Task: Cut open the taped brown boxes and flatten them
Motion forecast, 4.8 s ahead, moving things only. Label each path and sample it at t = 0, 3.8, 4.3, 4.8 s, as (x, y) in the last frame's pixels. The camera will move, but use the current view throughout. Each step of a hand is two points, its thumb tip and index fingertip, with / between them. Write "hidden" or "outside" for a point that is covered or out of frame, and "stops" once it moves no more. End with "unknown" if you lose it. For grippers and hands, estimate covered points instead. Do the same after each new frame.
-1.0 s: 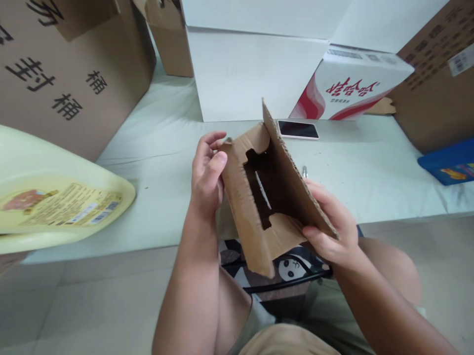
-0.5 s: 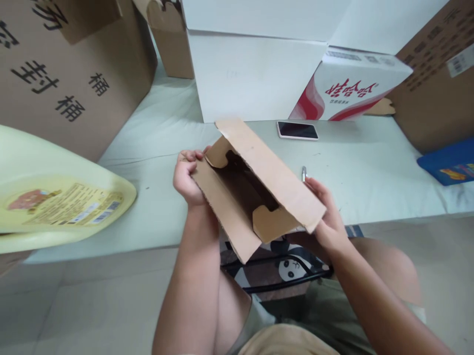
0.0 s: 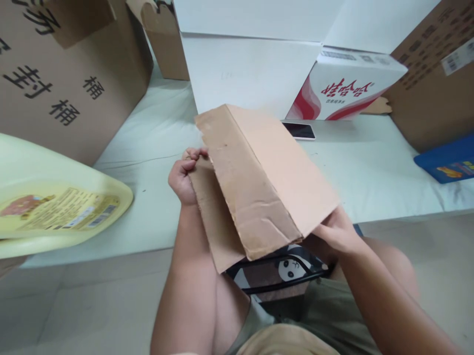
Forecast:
small brown cardboard box: (263, 185) (283, 154) (360, 107) (415, 74)
left hand: (198, 152)/(192, 163) (253, 146)/(245, 147) (247, 145)/(244, 152) (260, 141)/(258, 155)
right hand: (303, 220)/(296, 191) (350, 216)/(333, 216) unknown

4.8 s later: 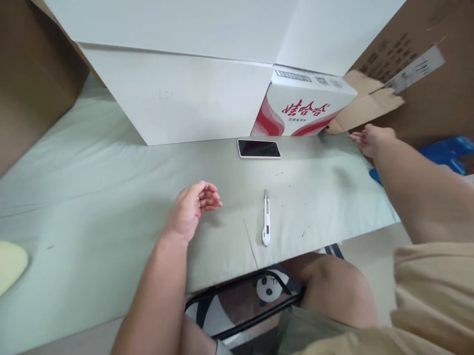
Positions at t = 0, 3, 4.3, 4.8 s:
small brown cardboard box: (364, 102) hidden (343, 132) (343, 132)
small brown cardboard box: hidden hidden (214, 232) (209, 245)
left hand: (210, 180)/(213, 191) (88, 232)/(88, 247) (113, 212)/(135, 184) (75, 232)/(130, 225)

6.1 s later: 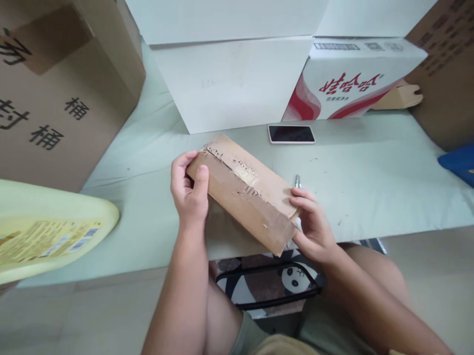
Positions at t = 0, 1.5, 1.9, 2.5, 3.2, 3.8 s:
small brown cardboard box: (244, 195) (246, 195) (248, 194) (247, 195) (255, 173) (271, 193)
left hand: (205, 165)/(196, 155) (216, 173)/(225, 164) (219, 184)/(236, 177) (216, 185)/(232, 179) (186, 168)/(212, 168) (232, 179)/(243, 197)
right hand: (289, 223)/(287, 201) (287, 223)/(283, 213) (286, 224)/(283, 214) (287, 217)/(298, 192) (285, 235)/(302, 199) (310, 238)/(299, 207)

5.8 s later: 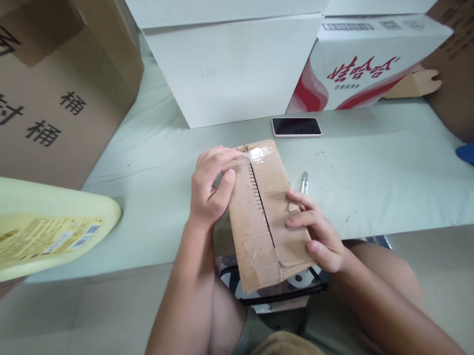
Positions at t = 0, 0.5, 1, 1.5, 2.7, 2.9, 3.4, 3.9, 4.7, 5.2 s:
left hand: (233, 170)/(247, 159) (235, 169)/(246, 158) (227, 160)/(233, 166) (221, 161)/(231, 171) (225, 170)/(238, 152) (226, 170)/(237, 155) (224, 171)/(239, 164) (221, 172)/(240, 162) (223, 175)/(242, 168) (225, 176)/(244, 167)
right hand: (302, 247)/(283, 228) (302, 248)/(283, 228) (302, 250)/(281, 230) (302, 249)/(281, 228) (301, 247)/(283, 228) (302, 247)/(283, 228) (308, 245)/(284, 230) (307, 243)/(284, 223) (306, 244)/(284, 221) (305, 198)/(301, 193)

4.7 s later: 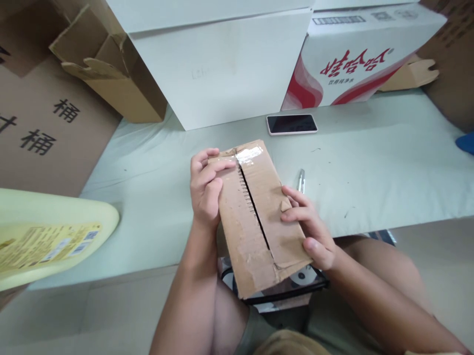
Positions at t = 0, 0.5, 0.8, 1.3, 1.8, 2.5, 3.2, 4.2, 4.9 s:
small brown cardboard box: (259, 217) (262, 216) (265, 220) (264, 222) (257, 225) (258, 223) (260, 224) (256, 228) (255, 232)
white utility knife: (301, 183) (301, 183) (299, 188) (301, 196) (242, 221) (247, 223) (256, 232) stops
left hand: (217, 177)/(235, 168) (218, 177)/(238, 168) (217, 181)/(236, 171) (222, 185)/(238, 173) (223, 184)/(238, 172) (222, 183)/(238, 173) (223, 183)/(239, 173) (219, 179)/(222, 169) (214, 192)/(225, 156)
right hand: (301, 243)/(279, 220) (301, 196)/(297, 191) (290, 211)/(290, 207) (315, 216)/(305, 191) (268, 214)/(255, 202) (270, 218)/(256, 205) (276, 223)/(260, 212) (280, 221)/(265, 204) (280, 221)/(264, 205)

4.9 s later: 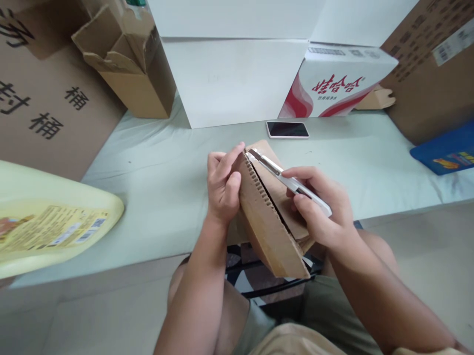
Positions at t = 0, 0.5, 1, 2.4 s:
small brown cardboard box: (270, 209) (259, 212) (260, 212) (249, 195)
left hand: (236, 173)/(243, 146) (220, 166)/(217, 159) (210, 162)/(211, 152) unknown
right hand: (293, 195)/(280, 182) (292, 195)/(279, 182) (302, 193)/(292, 176) (308, 213)/(294, 190)

